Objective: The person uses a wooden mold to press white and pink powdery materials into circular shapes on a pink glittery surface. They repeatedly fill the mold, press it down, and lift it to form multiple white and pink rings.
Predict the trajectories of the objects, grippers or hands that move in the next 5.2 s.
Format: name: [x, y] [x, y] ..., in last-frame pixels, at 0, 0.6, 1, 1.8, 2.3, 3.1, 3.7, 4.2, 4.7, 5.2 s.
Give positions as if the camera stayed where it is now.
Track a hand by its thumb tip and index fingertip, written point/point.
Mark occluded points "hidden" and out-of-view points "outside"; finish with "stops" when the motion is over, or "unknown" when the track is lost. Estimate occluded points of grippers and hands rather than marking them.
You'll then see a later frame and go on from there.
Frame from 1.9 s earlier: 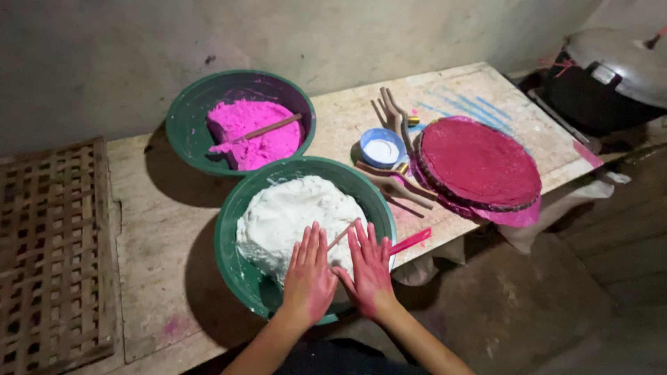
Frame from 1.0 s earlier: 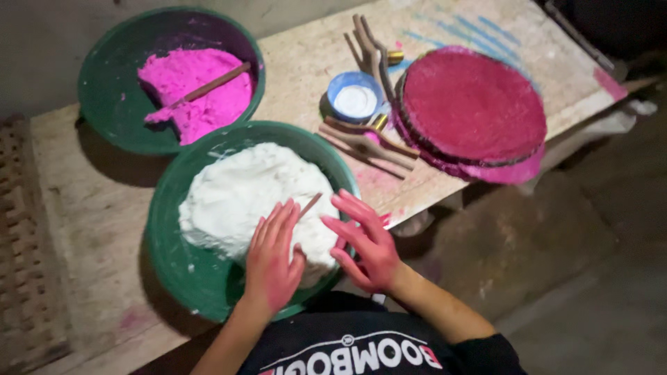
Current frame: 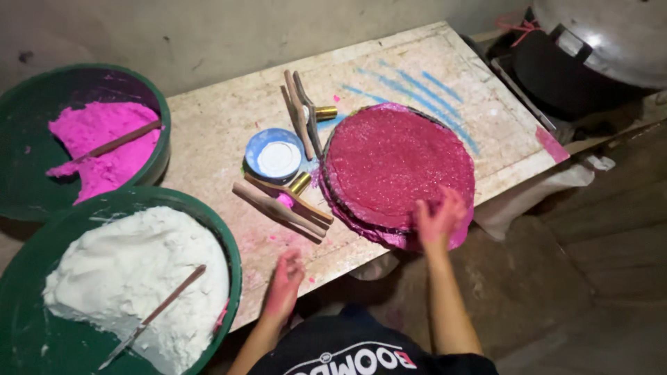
round tray with glittery dark pink cloth: [399, 167] [404, 178] [425, 169] [466, 146] [464, 146] [312, 178] [242, 150] [278, 154] [334, 215] [318, 211]
stack of bright pink cloth rounds: [396, 239] [424, 247] [437, 243] [456, 204] [447, 149] stops
wooden press with pink plunger: [283, 203] [291, 210] [254, 214] [227, 210] stops
small blue bowl: [275, 155] [275, 155] [275, 155] [292, 163] [326, 205] [322, 220] [319, 231] hidden hidden hidden
thin white plastic ring: [279, 159] [279, 159] [279, 159] [295, 167] [329, 209] [324, 220] [320, 229] [394, 173] [320, 228] [321, 234]
left hand: [303, 268]/[297, 252] [312, 217]/[268, 203] [276, 221]/[236, 206] [287, 177]/[269, 176] [311, 220]/[299, 200] [285, 229]/[278, 221] [256, 213]/[234, 205] [272, 229]/[261, 219] [308, 272]/[308, 263] [298, 272]/[299, 261]
right hand: [419, 202]/[441, 188] [451, 190]/[457, 192] [481, 193]/[476, 192] [506, 169]/[531, 174] [514, 169]/[515, 171] [398, 177]/[385, 175] [329, 214]/[320, 211] [405, 187]/[398, 177] [340, 243]/[335, 240] [304, 128]/[318, 109]

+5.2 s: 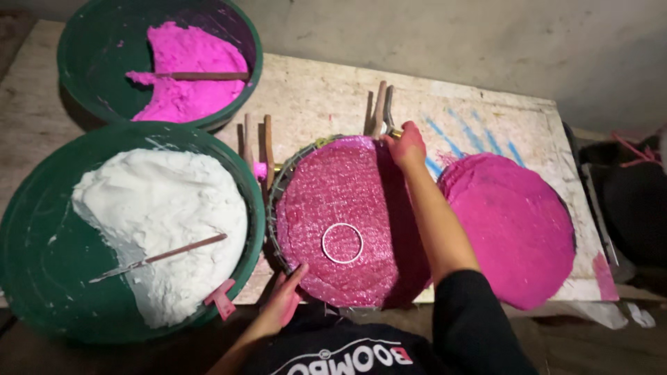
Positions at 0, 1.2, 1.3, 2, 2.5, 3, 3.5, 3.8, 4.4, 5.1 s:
round tray with glittery dark pink cloth: [352, 222] [361, 236] [361, 236] [361, 229] [368, 207] stops
wooden press with white plunger: [385, 123] [394, 226] [367, 223] [402, 209] [381, 285] [391, 364] [345, 283] [329, 228] [293, 211] outside
wooden-handled knife with white dough: [158, 257] [158, 257] [158, 257] [158, 257] [158, 257] [158, 257] [158, 257] [158, 257] [158, 257] [89, 274]
left hand: [304, 268]/[308, 256] [337, 216]/[332, 192] [317, 187]/[338, 168] [291, 216]/[290, 199] [408, 330]/[421, 297] [388, 355]/[420, 335] [324, 297]/[348, 267] [317, 223]/[332, 219] [307, 217]/[259, 183] [3, 305]/outside
right hand: [382, 135]/[404, 125] [409, 261]/[398, 253] [403, 253]/[393, 258] [440, 233]/[421, 252] [431, 318]/[431, 278] outside/[454, 370] [453, 237]/[452, 234] [442, 243]/[452, 215] [368, 248]/[351, 221] [135, 261]/[129, 255]

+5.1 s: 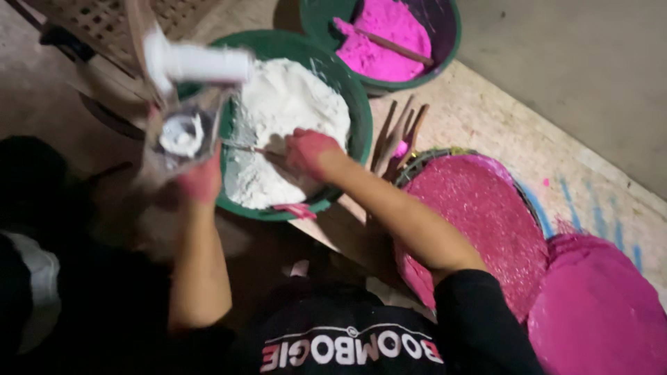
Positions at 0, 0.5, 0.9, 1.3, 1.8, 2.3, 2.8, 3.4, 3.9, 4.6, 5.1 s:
wooden press with white plunger: [181, 120] [189, 149] [198, 141] [252, 118] [342, 139] [350, 124] [313, 86] [285, 43] [435, 177] [501, 283] [495, 296]
wooden-handled knife with white dough: [261, 151] [260, 104] [269, 140] [338, 156] [364, 151] [357, 138] [350, 122] [335, 142] [299, 154] stops
left hand: [217, 137]/[172, 113] [220, 157]/[202, 141] [226, 144]/[200, 127] [269, 121]/[245, 83] [352, 155]/[352, 116] [353, 144]/[357, 101] [327, 97]/[307, 60] [289, 33]/[273, 16] [406, 212]/[429, 199] [499, 315]/[520, 293] [463, 189]/[534, 189]
right hand: [292, 161]/[290, 154] [281, 114]/[266, 105] [282, 156]/[268, 140] [376, 165]/[353, 155] [389, 169]/[378, 147] [383, 156]/[378, 143] [365, 155]/[364, 124] [351, 166]/[344, 144] [573, 161]/[551, 93] [530, 312]/[568, 280] [556, 331]/[499, 328]

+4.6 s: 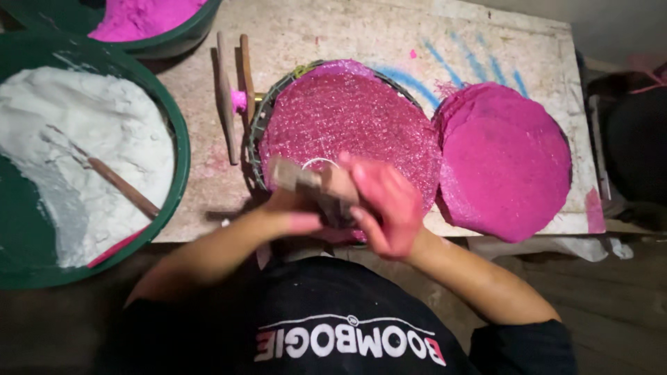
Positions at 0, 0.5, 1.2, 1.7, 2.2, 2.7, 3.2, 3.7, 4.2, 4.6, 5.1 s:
round tray with glittery dark pink cloth: [348, 148] [348, 148] [348, 148] [348, 148] [348, 148] [348, 148] [348, 148] [348, 148] [348, 148] [347, 154] [361, 154]
wooden press with white plunger: [331, 193] [364, 192] [332, 159] [339, 147] [341, 158] [359, 149] [411, 148] [450, 177] [451, 177] [443, 177] [442, 178]
thin white plastic ring: [321, 170] [321, 170] [321, 170] [321, 170] [321, 170] [323, 179] [321, 179] [324, 179] [308, 137] [299, 144] [317, 165]
left hand: [354, 218]/[367, 183] [220, 127]/[297, 81] [230, 105]/[245, 110] [242, 93]/[257, 100] [243, 106]/[262, 112] [304, 141]/[327, 149] [324, 204]/[306, 142] [329, 205]/[311, 146] [320, 168]/[291, 106] [272, 162]/[248, 135] [319, 187]/[319, 182]
right hand: [358, 208]/[360, 162] [416, 195]/[385, 215] [367, 162]/[375, 199] [366, 156]/[372, 170] [368, 158]/[378, 190] [394, 161]/[386, 178] [439, 189]/[400, 189] [469, 219]/[433, 204] [467, 219]/[430, 206] [461, 220]/[425, 206] [461, 217]/[425, 204]

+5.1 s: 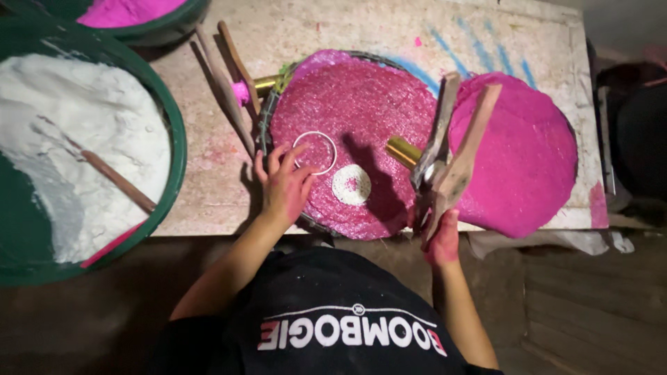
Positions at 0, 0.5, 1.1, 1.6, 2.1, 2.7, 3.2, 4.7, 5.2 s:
wooden press with white plunger: [442, 169] [364, 161] [319, 137] [326, 126] [335, 139] [449, 150] [421, 164] outside outside
thin white plastic ring: [314, 153] [316, 158] [316, 158] [316, 158] [316, 158] [318, 156] [317, 95] stops
wooden-handled knife with white dough: [96, 162] [96, 162] [96, 162] [96, 162] [96, 162] [96, 162] [96, 162] [15, 149] hidden
left hand: [315, 176]/[316, 171] [266, 96]/[317, 87] [200, 77]/[236, 94] [216, 64]/[248, 86] [232, 84]/[262, 103] [323, 185]/[312, 122] [368, 195]/[400, 173] outside outside
right hand: [459, 210]/[424, 196] [404, 179]/[384, 199] [347, 143]/[360, 169] [352, 135]/[363, 144] [364, 142]/[375, 165] [474, 185]/[435, 194] [440, 230]/[439, 225] [92, 166]/[97, 146] [7, 169]/[5, 159]

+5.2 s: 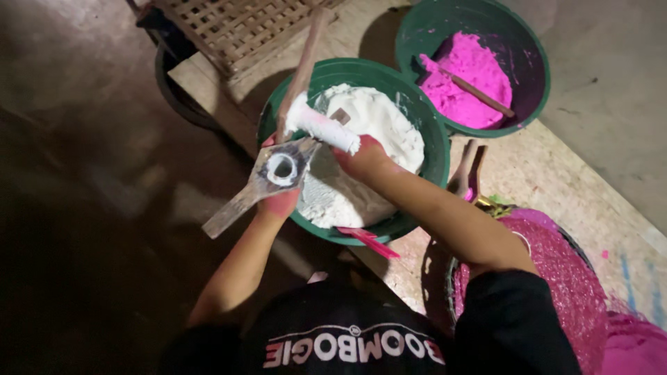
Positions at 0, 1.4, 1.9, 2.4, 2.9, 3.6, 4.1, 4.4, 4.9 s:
wooden press with white plunger: [285, 158] [419, 169] [422, 174] [404, 141] [426, 144] [420, 121] [545, 351] outside [523, 364]
wooden-handled knife with white dough: hidden [467, 192] [485, 194] [507, 182] [465, 180] [447, 191] [412, 197] stops
left hand: [304, 157]/[285, 134] [416, 190]/[425, 153] [427, 184]/[438, 139] [422, 140]/[414, 108] [437, 151]/[416, 89] [416, 169]/[428, 152] [475, 331]/[495, 315] outside/[519, 373] [496, 361]/[521, 351]
right hand: [335, 150]/[336, 143] [511, 226]/[502, 199] [513, 242]/[500, 211] [524, 218]/[520, 187] [466, 211]/[464, 184] [456, 215]/[455, 186] outside outside outside

